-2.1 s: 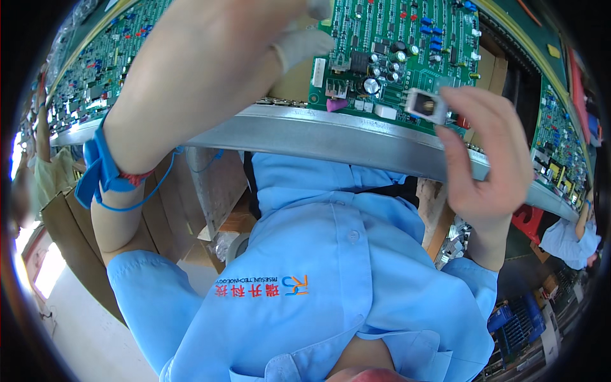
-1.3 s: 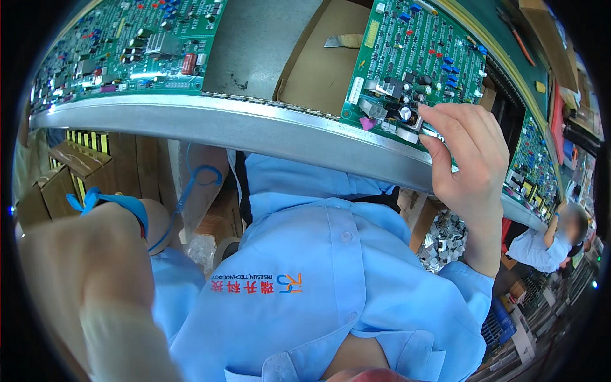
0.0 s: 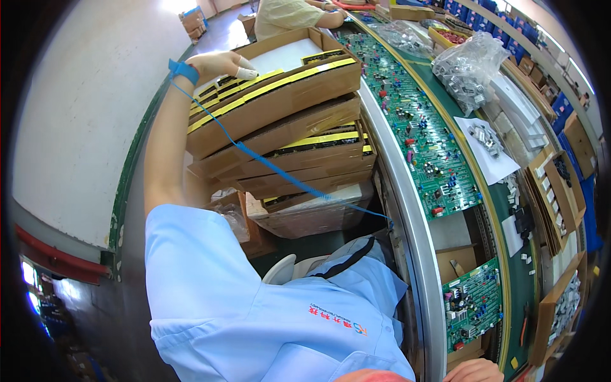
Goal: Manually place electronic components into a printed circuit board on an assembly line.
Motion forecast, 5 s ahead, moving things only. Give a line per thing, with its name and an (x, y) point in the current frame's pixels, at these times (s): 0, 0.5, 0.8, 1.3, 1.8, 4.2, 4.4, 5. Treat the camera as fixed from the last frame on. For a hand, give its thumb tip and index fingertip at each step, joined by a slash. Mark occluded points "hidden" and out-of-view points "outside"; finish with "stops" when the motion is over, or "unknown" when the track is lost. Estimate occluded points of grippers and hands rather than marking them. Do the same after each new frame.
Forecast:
yellow and black transformer: hidden hidden hidden (492, 311) (476, 328) (496, 343) stops
green circuit board: (472, 306) (472, 306) (472, 306) (472, 306) (472, 306) (472, 306) (485, 332) (494, 351)
left hand: (248, 79)/(250, 73) (244, 67)/(251, 66) (265, 27)/(273, 23) (460, 309)/(501, 296) (450, 316)/(493, 325) (173, 104)/(189, 104) (232, 144)/(235, 164) (426, 112)/(423, 101)
right hand: outside outside outside (522, 369)/(510, 363) (520, 363)/(505, 358) (430, 275)/(438, 288) (442, 300)/(442, 315) (453, 332)/(454, 346)

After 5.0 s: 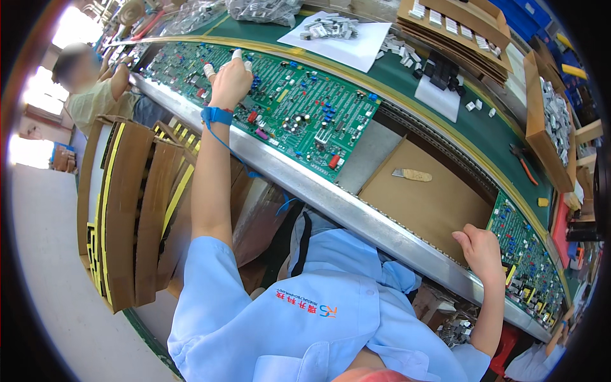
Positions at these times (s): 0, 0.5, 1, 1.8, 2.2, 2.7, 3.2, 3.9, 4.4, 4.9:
green circuit board: (511, 239) (525, 223) stops
green circuit board: (325, 119) (325, 119) (392, 160) (420, 184) stops
green circuit board: (248, 91) (249, 87) (316, 119) (341, 139) stops
long white connector: hidden hidden hidden hidden hidden (344, 75) (344, 86) stops
long white connector: hidden hidden hidden hidden hidden hidden (397, 64) (451, 100) (443, 125) (428, 135)
left hand: (247, 64)/(238, 57) (254, 58)/(241, 54) (311, 85)/(295, 74) (373, 55)/(368, 52) (378, 55)/(376, 52) (341, 70)/(342, 68) (339, 84)/(341, 84) (338, 86)/(341, 86) (374, 68)/(375, 67) (384, 73)/(382, 67)
right hand: (454, 234)/(467, 243) (458, 240)/(471, 249) (473, 223)/(480, 225) (397, 68)/(394, 63) (391, 76)/(393, 67) (401, 78)/(393, 71) (401, 66)/(397, 60) (451, 107)/(449, 96) (448, 129)/(449, 127) (432, 133)/(435, 134)

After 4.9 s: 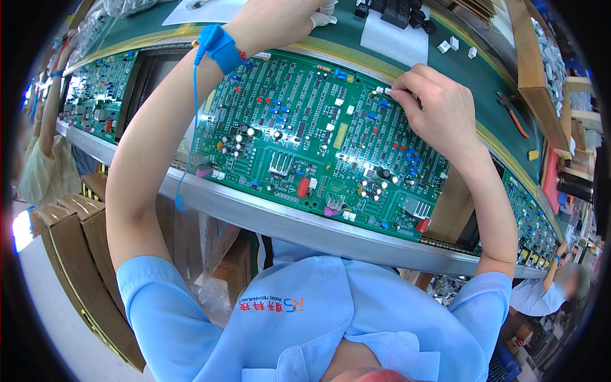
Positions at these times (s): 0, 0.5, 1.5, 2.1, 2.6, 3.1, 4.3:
white pin connector: (325, 19) (195, 48) (211, 149) (205, 147) (200, 146) (206, 145) (206, 145)
white pin connector: hidden (365, 35) (324, 18) (361, 135) (346, 174) (340, 186) (337, 187)
left hand: (313, 17)/(310, 10) (185, 59)/(190, 53) (192, 143)/(190, 146) (184, 162)/(186, 142) (184, 154)/(182, 137) (171, 157)/(172, 139) (157, 146)/(158, 130)
right hand: (397, 91)/(401, 91) (369, 36)/(365, 31) (332, 19)/(324, 13) (351, 134)/(336, 120) (351, 177)/(343, 167) (356, 183)/(351, 178) (385, 128)/(384, 124)

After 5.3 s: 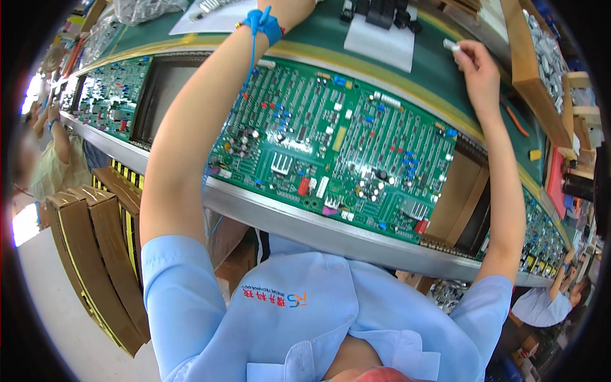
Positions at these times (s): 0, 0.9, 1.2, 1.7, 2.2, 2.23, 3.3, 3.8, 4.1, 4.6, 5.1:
short white socket: (451, 45) (467, 109) (456, 147) (436, 164) (431, 172) (431, 172) (373, 220) (366, 222) (372, 228) stops
short white socket: hidden (479, 144) hidden hidden hidden hidden hidden hidden hidden (466, 190) (473, 193)
black cube relay: hidden hidden hidden hidden (344, 16) (344, 15) hidden hidden hidden (362, 187) (366, 197)
left hand: outside (298, 6)/outside (232, 10)/(236, 0) (238, 12)/(241, 0) (330, 10)/outside (331, 12)/outside (266, 46)/(275, 19) (253, 49)/(258, 26) (309, 106)/(321, 82) (339, 177)/(352, 162) (339, 179)/(353, 169)
right hand: (456, 51)/(456, 44) (473, 104)/(452, 90) (461, 150)/(453, 137) (445, 168)/(438, 149) (435, 177)/(432, 160) (436, 177)/(432, 160) (380, 220)/(381, 213) (376, 224)/(373, 217) (392, 221)/(390, 201) (442, 189)/(439, 174) (458, 191)/(456, 176)

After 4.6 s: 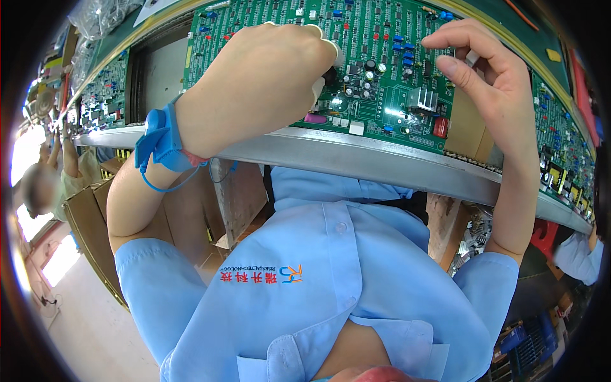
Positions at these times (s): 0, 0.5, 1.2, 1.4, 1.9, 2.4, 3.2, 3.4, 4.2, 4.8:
short white socket: (473, 57) (484, 61) (469, 72) (456, 59) (370, 52) (220, 107) (220, 110) stops
black cube relay: (330, 76) (342, 90) stops
left hand: (309, 80)/(322, 61) (312, 83)/(328, 70) outside outside outside (131, 83)/(124, 63) (148, 93)/(140, 75) (171, 92)/(170, 71) (189, 87)/(188, 81) (206, 82)/(205, 75)
right hand: (441, 64)/(432, 49) (465, 66)/(455, 47) (453, 85)/(448, 58) (456, 69)/(441, 45) (372, 44)/(360, 41) (225, 105)/(225, 95) (227, 107)/(229, 101) (232, 103)/(211, 91) (378, 29)/(360, 8) (386, 28)/(370, 8)

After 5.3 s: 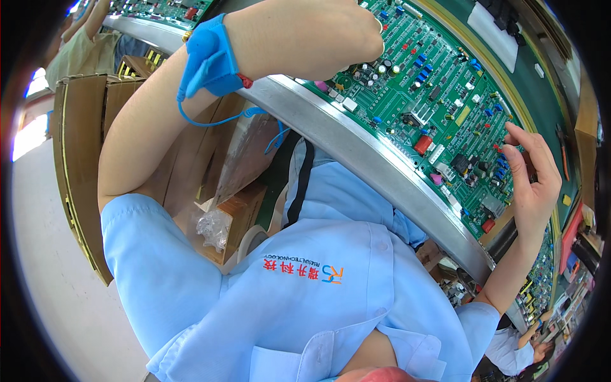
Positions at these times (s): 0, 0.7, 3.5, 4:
left hand: (338, 57)/(337, 49) (338, 52)/(347, 43) (338, 65)/(348, 63) (338, 67)/(343, 64)

